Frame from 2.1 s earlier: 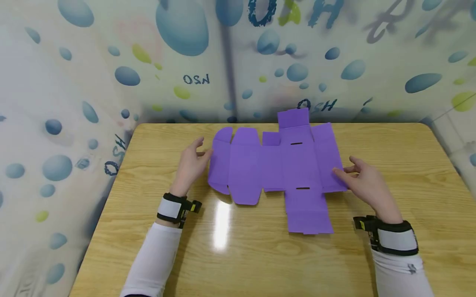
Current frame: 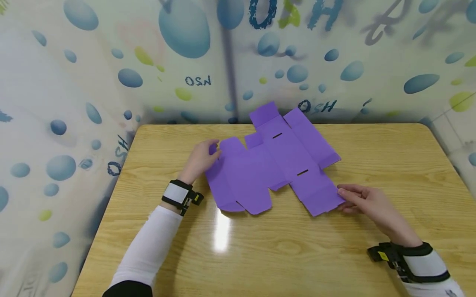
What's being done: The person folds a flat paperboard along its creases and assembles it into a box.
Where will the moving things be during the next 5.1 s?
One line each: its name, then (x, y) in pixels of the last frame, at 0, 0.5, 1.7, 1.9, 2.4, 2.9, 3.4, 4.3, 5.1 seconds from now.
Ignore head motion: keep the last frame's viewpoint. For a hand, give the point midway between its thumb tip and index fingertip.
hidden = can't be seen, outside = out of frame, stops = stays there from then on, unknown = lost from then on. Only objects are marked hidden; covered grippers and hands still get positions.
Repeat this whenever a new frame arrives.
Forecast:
purple paperboard box: (272, 163) (269, 165) (265, 170) stops
left hand: (226, 146) (223, 162) (235, 159) (240, 161) (236, 166) (216, 140) (220, 146) stops
right hand: (345, 188) (348, 170) (340, 157) (338, 155) (332, 150) (333, 151) (334, 151) (273, 211) unknown

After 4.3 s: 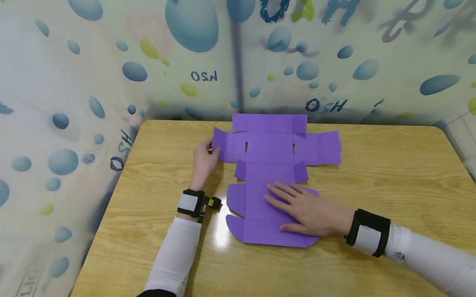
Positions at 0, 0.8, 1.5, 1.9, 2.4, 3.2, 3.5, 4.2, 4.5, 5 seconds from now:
left hand: (225, 143) (223, 142) (226, 148) (227, 152) (229, 151) (229, 151) (229, 151) (230, 151) (229, 147) (237, 146)

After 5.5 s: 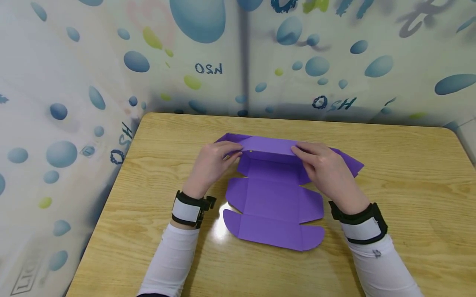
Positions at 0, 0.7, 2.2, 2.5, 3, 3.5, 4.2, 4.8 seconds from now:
left hand: (248, 152) (255, 155) (247, 161) (252, 164) (253, 168) (253, 170) (252, 171) (251, 174)
right hand: (303, 155) (300, 159) (300, 161) (299, 162) (298, 168) (297, 170) unknown

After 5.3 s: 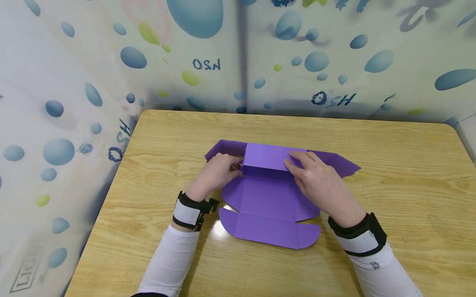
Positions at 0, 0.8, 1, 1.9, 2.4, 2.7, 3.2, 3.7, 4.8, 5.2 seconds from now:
left hand: (248, 171) (224, 157) (229, 163) (234, 167) (233, 170) (233, 170) (235, 171) (248, 169) (246, 164) (251, 166)

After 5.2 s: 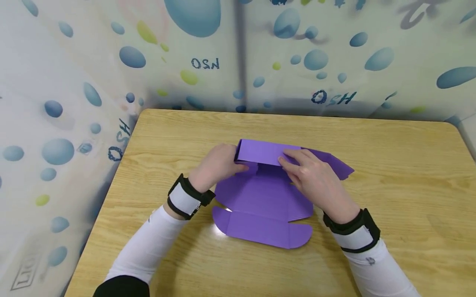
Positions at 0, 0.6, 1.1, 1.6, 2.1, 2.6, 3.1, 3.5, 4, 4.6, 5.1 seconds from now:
left hand: (249, 166) (249, 163) (248, 157) (246, 156) (246, 157) (250, 151) (249, 157) stops
right hand: (288, 166) (289, 167) (289, 166) (289, 166) (289, 166) (290, 167) (290, 166) (290, 166) (295, 159) (306, 160) (301, 163)

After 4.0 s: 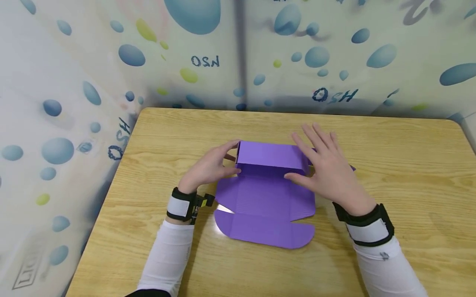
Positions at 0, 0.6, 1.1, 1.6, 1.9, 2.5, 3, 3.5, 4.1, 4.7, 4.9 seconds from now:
right hand: (296, 158) (307, 158) (302, 162) (300, 162) (304, 162) (300, 165) (298, 170) (304, 161) (324, 153) (331, 149) (332, 151)

